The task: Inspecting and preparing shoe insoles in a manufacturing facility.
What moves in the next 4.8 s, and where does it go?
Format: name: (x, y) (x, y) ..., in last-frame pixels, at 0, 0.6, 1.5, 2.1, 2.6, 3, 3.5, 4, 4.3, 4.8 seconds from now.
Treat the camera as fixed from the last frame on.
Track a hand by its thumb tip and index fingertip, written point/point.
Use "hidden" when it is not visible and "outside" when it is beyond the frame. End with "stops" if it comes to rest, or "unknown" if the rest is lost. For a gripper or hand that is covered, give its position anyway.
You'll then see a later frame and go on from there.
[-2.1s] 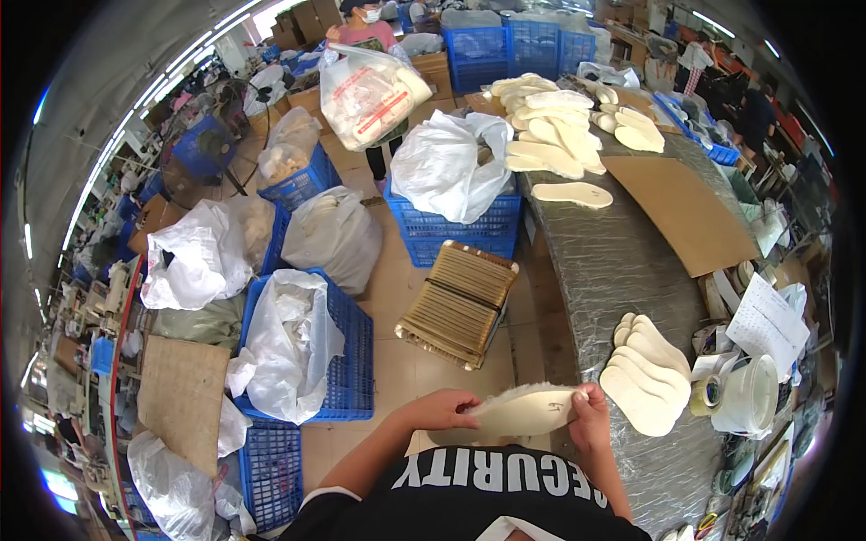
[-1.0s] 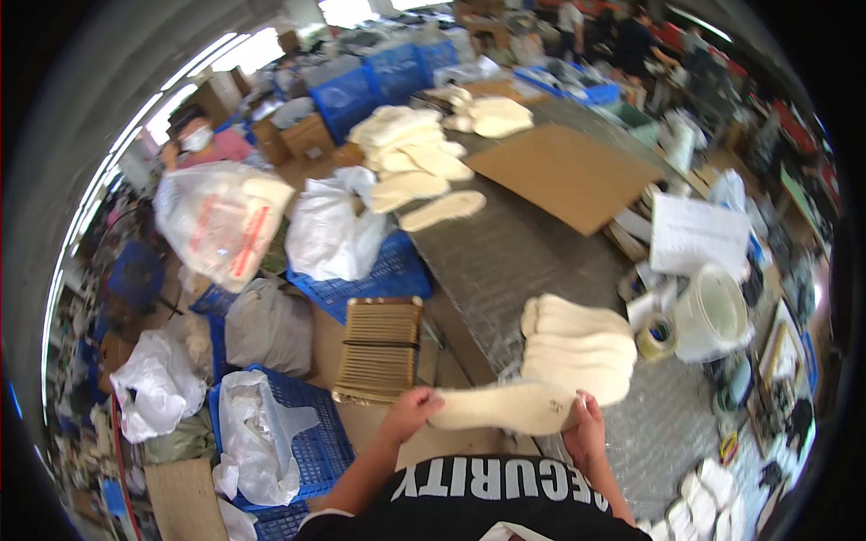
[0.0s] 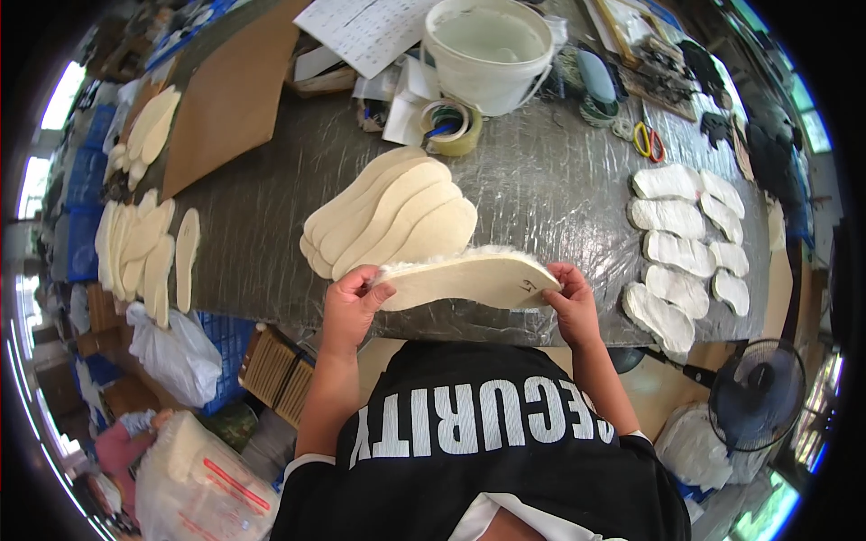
cream fleece-lined insole: (465, 280) (494, 280) (524, 279) (533, 286) (541, 285) (547, 276) (566, 283) (605, 309) (605, 314) (561, 335)
left hand: (390, 287)/(383, 273) (436, 249)/(432, 239) (465, 236)/(469, 226) (510, 279)/(523, 253) (526, 280)/(531, 268) (520, 276)/(535, 268) (545, 302)/(564, 296) (605, 286)/(620, 279) (608, 277)/(621, 274) (556, 294)/(567, 290)
right hand: (539, 295)/(544, 270) (543, 302)/(547, 295) (562, 304)/(566, 292) (556, 312)/(560, 305) (555, 305)/(562, 292) (554, 308)/(580, 284) (561, 318)/(606, 286) (650, 281)/(620, 232) (629, 272)/(580, 253) (567, 285)/(525, 288)

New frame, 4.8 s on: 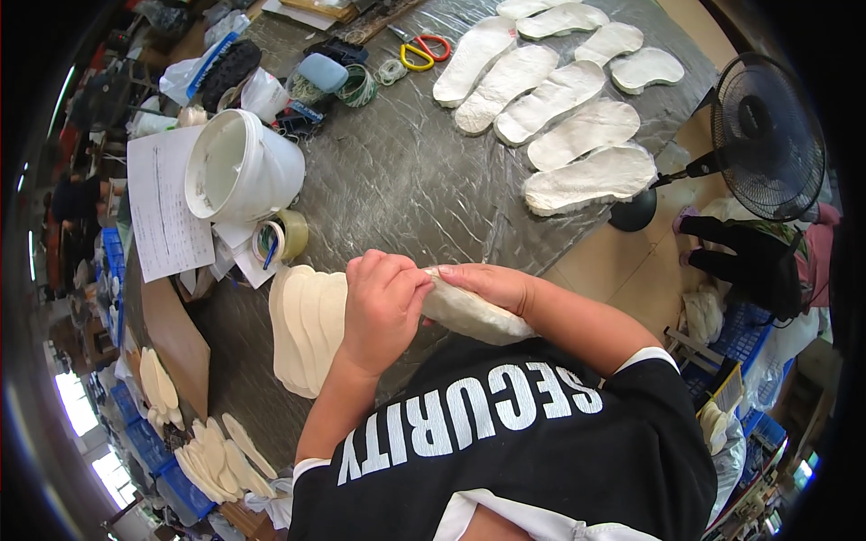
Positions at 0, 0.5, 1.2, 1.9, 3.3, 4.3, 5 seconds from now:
cream fleece-lined insole: (470, 311) (464, 319) (456, 317) (461, 313) (439, 317) (435, 319) (475, 299)
left hand: (424, 289)/(423, 281) (424, 309)/(428, 303) (415, 315)/(411, 308) (418, 308)/(419, 305) (407, 321)/(400, 316) (415, 319)/(410, 318) (458, 314)/(445, 296)
right hand: (435, 266)/(413, 297) (428, 294)/(440, 297) (418, 303)/(431, 304) (424, 300)/(431, 301) (432, 313)/(427, 307) (425, 310)/(426, 303) (456, 280)/(457, 279)

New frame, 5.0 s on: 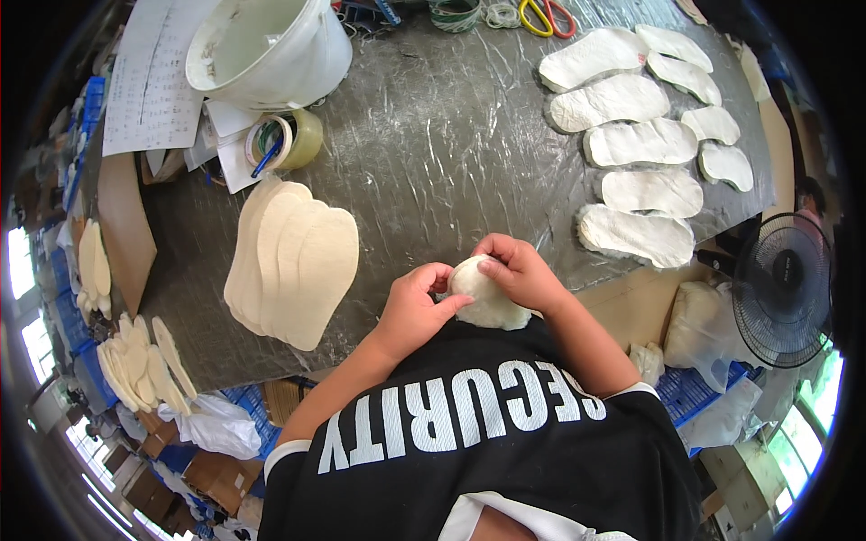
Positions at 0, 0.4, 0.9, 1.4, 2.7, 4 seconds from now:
cream fleece-lined insole: (487, 298) (503, 297) (507, 301) (426, 315) (434, 313) (461, 317)
left hand: (465, 307)/(456, 281) (491, 271)/(485, 254) (496, 282)/(488, 273) (475, 325)/(484, 317) (473, 312)/(475, 307) (465, 325)/(459, 306)
right hand: (475, 269)/(474, 266) (510, 255)/(508, 252) (542, 263)/(537, 257) (501, 306)/(494, 304) (493, 311)/(479, 308) (504, 323)/(498, 315)

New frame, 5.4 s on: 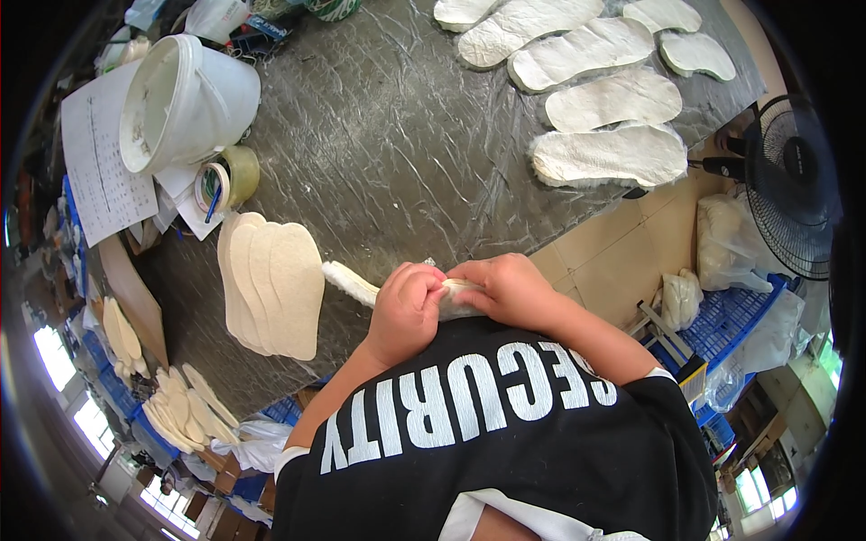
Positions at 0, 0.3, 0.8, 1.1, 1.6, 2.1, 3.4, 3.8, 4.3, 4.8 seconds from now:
cream fleece-lined insole: (406, 295) (415, 296) (406, 293) (400, 283) (414, 280) (429, 285) (410, 282) (417, 289) (417, 283) (386, 257)
left hand: (441, 294)/(434, 287) (412, 298)/(401, 283) (441, 306)/(436, 290) (447, 299)/(449, 284) (369, 274)/(361, 247) (376, 293)/(359, 281) (375, 320)/(347, 301) (371, 325)/(352, 315) (379, 322)/(360, 309) (370, 314)/(366, 287)
right hand: (457, 299)/(455, 282) (467, 294)/(468, 285) (472, 297)/(472, 288) (470, 295)/(465, 285) (490, 278)/(479, 268) (444, 292)/(417, 257) (421, 303)/(380, 277) (423, 311)/(384, 289) (403, 317)/(380, 295) (413, 315)/(390, 308)

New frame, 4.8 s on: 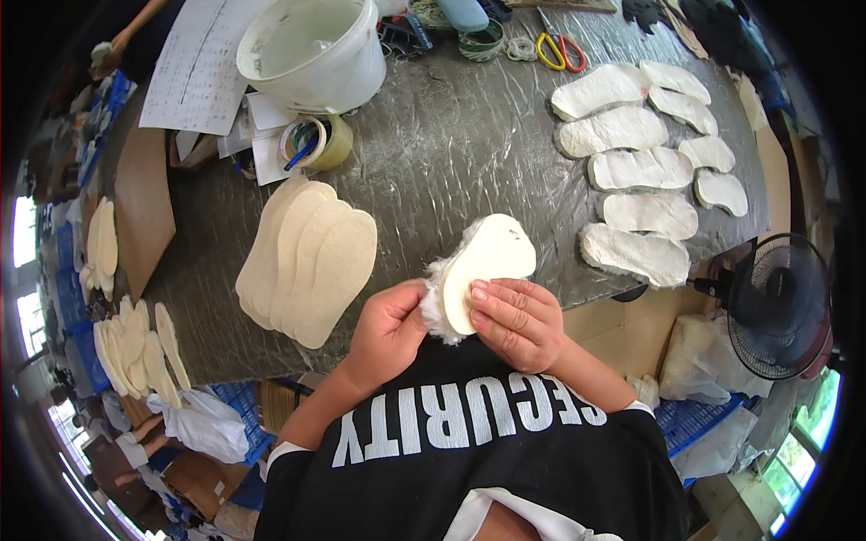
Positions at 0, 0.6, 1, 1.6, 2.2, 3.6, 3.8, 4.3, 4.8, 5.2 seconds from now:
cream fleece-lined insole: (476, 270) (446, 290) (431, 289) (427, 293) (436, 291) (453, 323) stops
left hand: (441, 314)/(443, 291) (397, 333)/(399, 316) (374, 331)/(368, 329) (358, 331)/(349, 331) (404, 327)/(401, 306) (429, 338)/(425, 339) (422, 335)/(418, 335) (431, 345)/(426, 343) (435, 356)/(423, 340) (435, 351)/(426, 340)
right hand: (479, 327)/(472, 313) (436, 325)/(430, 284) (432, 319)/(430, 278) (439, 310)/(436, 283) (438, 318)/(449, 312) (453, 343)/(455, 320) (453, 344)/(454, 322) (450, 339)/(449, 334) stops

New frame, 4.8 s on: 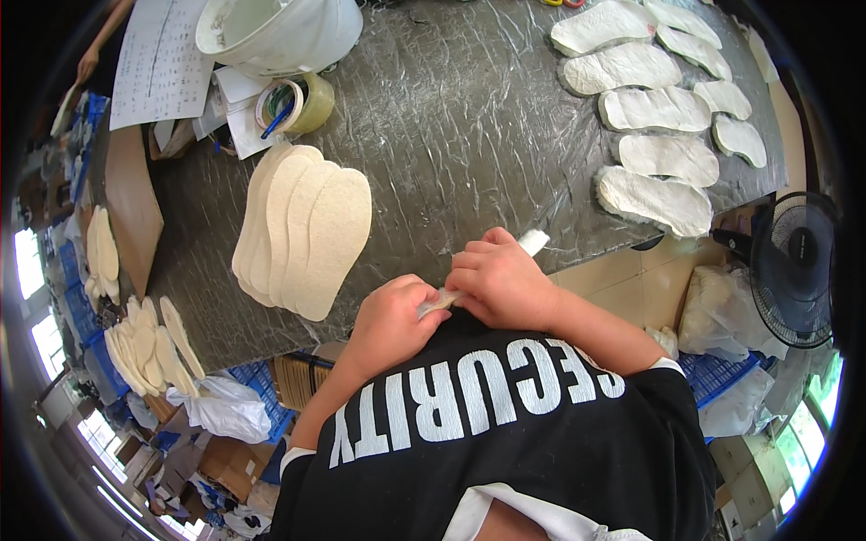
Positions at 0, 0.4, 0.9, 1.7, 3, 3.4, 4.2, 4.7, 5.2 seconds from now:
cream fleece-lined insole: (463, 287) (466, 287) (469, 267) (462, 196) (360, 271) (291, 312) (274, 287) (281, 289) (297, 268)
left hand: (444, 319)/(430, 303) (443, 314)/(433, 303) (434, 312)/(428, 302) (468, 255)/(457, 248) (380, 288)/(381, 274) (300, 321)/(298, 312) (289, 297)/(286, 293) (300, 290)/(297, 285) (309, 281)/(304, 274)
right hand: (462, 301)/(458, 291) (460, 305)/(458, 294) (467, 303)/(464, 294) (492, 225)/(491, 214) (397, 256)/(385, 257) (312, 291)/(314, 297) (315, 279)/(323, 285) (331, 280)/(340, 283) (319, 264)/(328, 264)

